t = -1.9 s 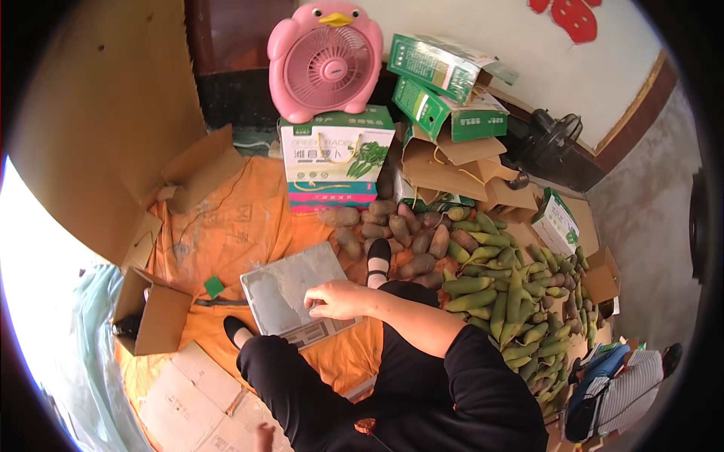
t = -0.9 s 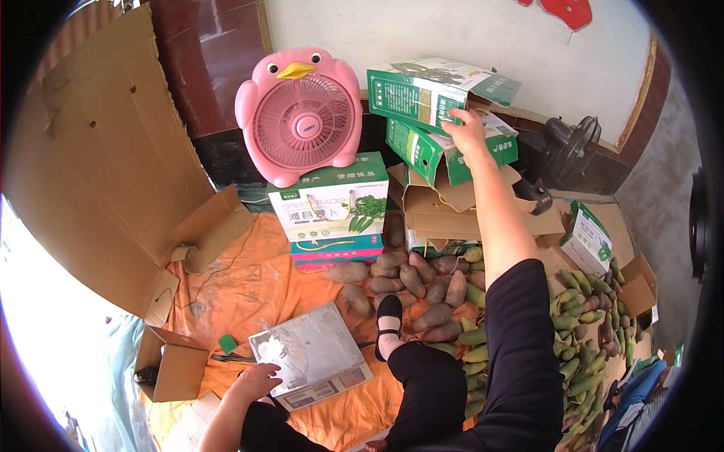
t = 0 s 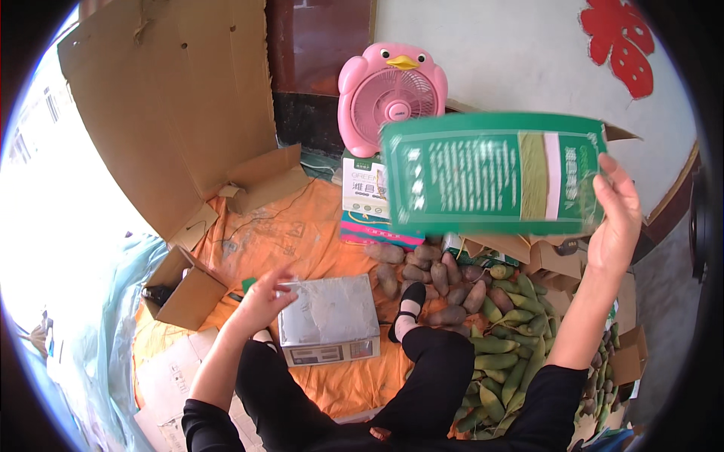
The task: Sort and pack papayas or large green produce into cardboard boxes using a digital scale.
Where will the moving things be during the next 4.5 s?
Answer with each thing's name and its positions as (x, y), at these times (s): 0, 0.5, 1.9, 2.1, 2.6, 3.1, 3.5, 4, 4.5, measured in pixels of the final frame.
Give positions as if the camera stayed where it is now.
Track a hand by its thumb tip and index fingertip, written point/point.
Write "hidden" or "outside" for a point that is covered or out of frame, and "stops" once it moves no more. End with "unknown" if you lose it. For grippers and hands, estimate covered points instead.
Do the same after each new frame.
green and white cardboard gift box: (494, 175) (336, 296) (327, 295) (326, 297) (331, 293) (332, 299) (328, 300) stops
long green radish: hidden hidden hidden hidden hidden (459, 396) (473, 381) (464, 368) (402, 271)
left hand: (296, 302)/(292, 275) (251, 309)/(239, 286) (315, 348)/(305, 319) (318, 348)/(312, 321) (299, 330)/(300, 329) (296, 338)/(297, 331) stops
right hand: (598, 180)/(597, 158) (415, 251)/(409, 235) (348, 324)/(349, 319) (369, 322)/(366, 306) (446, 334)/(447, 330) (428, 392)/(434, 384) (451, 396)/(451, 389) (459, 382)/(467, 371) (406, 298)/(409, 263)

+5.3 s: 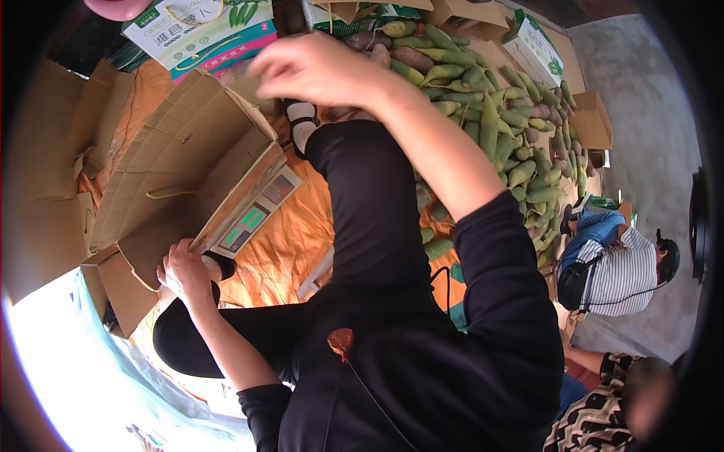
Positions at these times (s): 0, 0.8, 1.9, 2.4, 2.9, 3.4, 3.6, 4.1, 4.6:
long green radish: hidden (462, 205) (230, 78) (240, 143) (224, 166) stops
long green radish: hidden hidden hidden hidden hidden (454, 191) (449, 183) (431, 109) (161, 114)
right hand: (265, 96)/(256, 78) (461, 198)/(476, 189) (219, 99)/(199, 44) (199, 193)/(196, 182) (318, 80)/(316, 58) (427, 192)/(431, 171) (431, 193)/(433, 173) (419, 126)/(431, 95) (144, 187)/(113, 137)

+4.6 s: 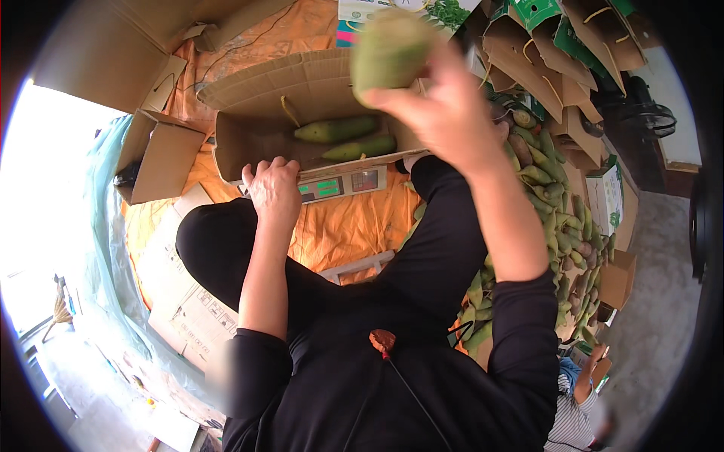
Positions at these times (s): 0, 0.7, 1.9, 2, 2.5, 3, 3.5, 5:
long green radish: (391, 54) (297, 150) stops
long green radish: hidden hidden (462, 245) (464, 243) (500, 139) (321, 99) (351, 136) (351, 136)
left hand: (287, 177)/(294, 175) (292, 175)/(293, 171) (290, 173)/(293, 169) (290, 173)/(293, 169) (290, 172)/(292, 169) (290, 175)/(290, 168) (283, 175)/(283, 164) (291, 174)/(295, 169)
right hand: (368, 92)/(383, 34) (393, 85)/(396, 62) (449, 254)/(464, 239) (452, 251)/(467, 236) (509, 174)/(530, 149) (379, 107)/(376, 71) (480, 192)/(487, 183) (513, 191)/(532, 165)

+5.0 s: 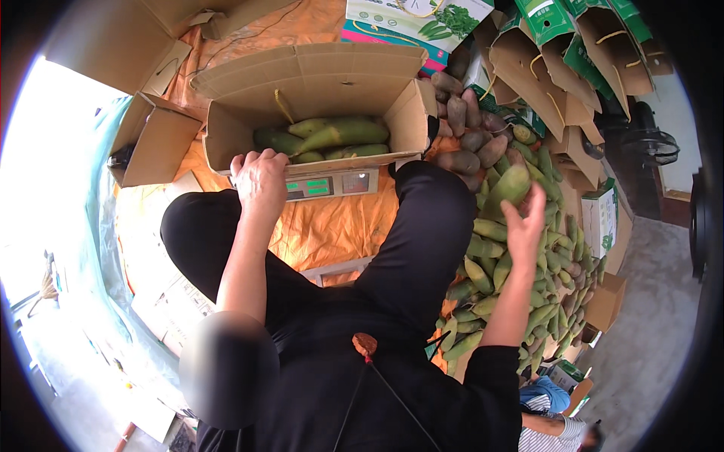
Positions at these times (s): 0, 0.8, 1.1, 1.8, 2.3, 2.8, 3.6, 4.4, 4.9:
long green radish: (508, 190) (285, 121) (302, 124) stops
long green radish: hidden hidden hidden (445, 280) (434, 266) (424, 235) (352, 61) (248, 132) (248, 132)
left hand: (278, 170)/(283, 166) (280, 176)/(288, 169) (279, 170)/(282, 168) (267, 171)/(269, 162) (273, 172)/(275, 167) (272, 175)/(277, 169) (279, 171)/(284, 168) (287, 168)/(286, 151) (293, 161)/(283, 150)
right hand: (504, 204)/(526, 179) (280, 119)/(276, 86) (423, 107)/(422, 80) (436, 279)/(442, 277) (418, 269)/(428, 269) (429, 259)/(443, 253) (381, 87)/(372, 38) (473, 150)/(476, 135) (430, 246)/(431, 243)

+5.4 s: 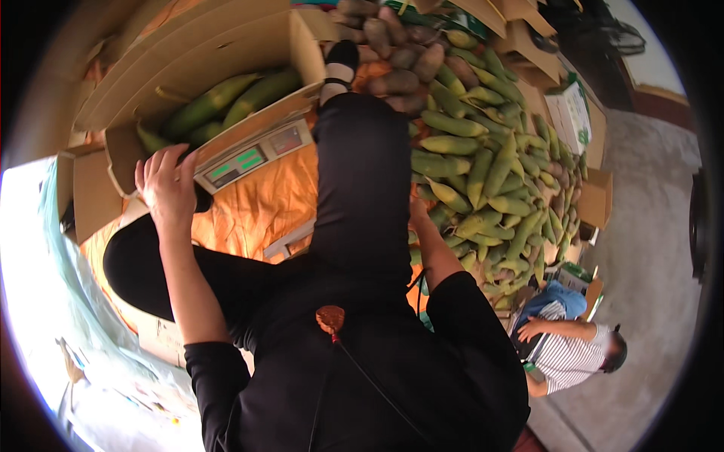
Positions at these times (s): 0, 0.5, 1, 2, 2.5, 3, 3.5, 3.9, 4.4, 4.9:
long green radish: (436, 166) (429, 166) (441, 168) (204, 55) (248, 99) stops
left hand: (187, 157)/(180, 150) (197, 157)/(189, 150) (209, 153)/(194, 152) (213, 148)/(200, 150) (210, 147)/(197, 148) (199, 144)/(189, 143) (190, 148)/(182, 146) stops
right hand: (391, 204)/(392, 199) (438, 166)/(438, 172) (442, 161)/(444, 169) (225, 73)/(202, 33) (355, 42)/(353, 22) (396, 186)/(388, 186) (382, 208)/(382, 205) (413, 190)/(416, 184) (421, 180)/(431, 166) (424, 178)/(424, 179)

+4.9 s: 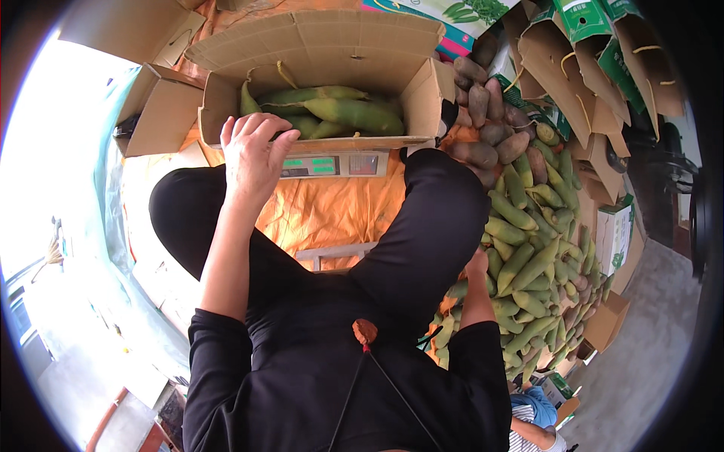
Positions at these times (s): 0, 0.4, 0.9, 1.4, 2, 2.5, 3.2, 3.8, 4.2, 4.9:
green and white cardboard gift box: (321, 87) (310, 89) (310, 89) (310, 89) (310, 89) (322, 87) (179, 105) (197, 310) (229, 313) (218, 320)
long green radish: hidden (489, 254) (506, 243) hidden hidden hidden hidden hidden hidden hidden
left hand: (289, 132)/(279, 128) (233, 127)/(225, 111) (216, 124)/(200, 92) (208, 119)/(194, 93) (218, 115)/(208, 119) (228, 111)/(218, 115) (134, 170)/(137, 172) (187, 351)/(186, 354) (175, 338)/(175, 340) (151, 284)/(149, 281)
right hand: (463, 247)/(463, 248) (494, 256)/(491, 253) (548, 248)/(545, 246) (517, 198)/(515, 202) (497, 180)/(497, 183) (426, 95)/(442, 95) (279, 39)/(306, 32) (210, 258)/(207, 248) (179, 270)/(183, 262) (259, 129)/(260, 127)

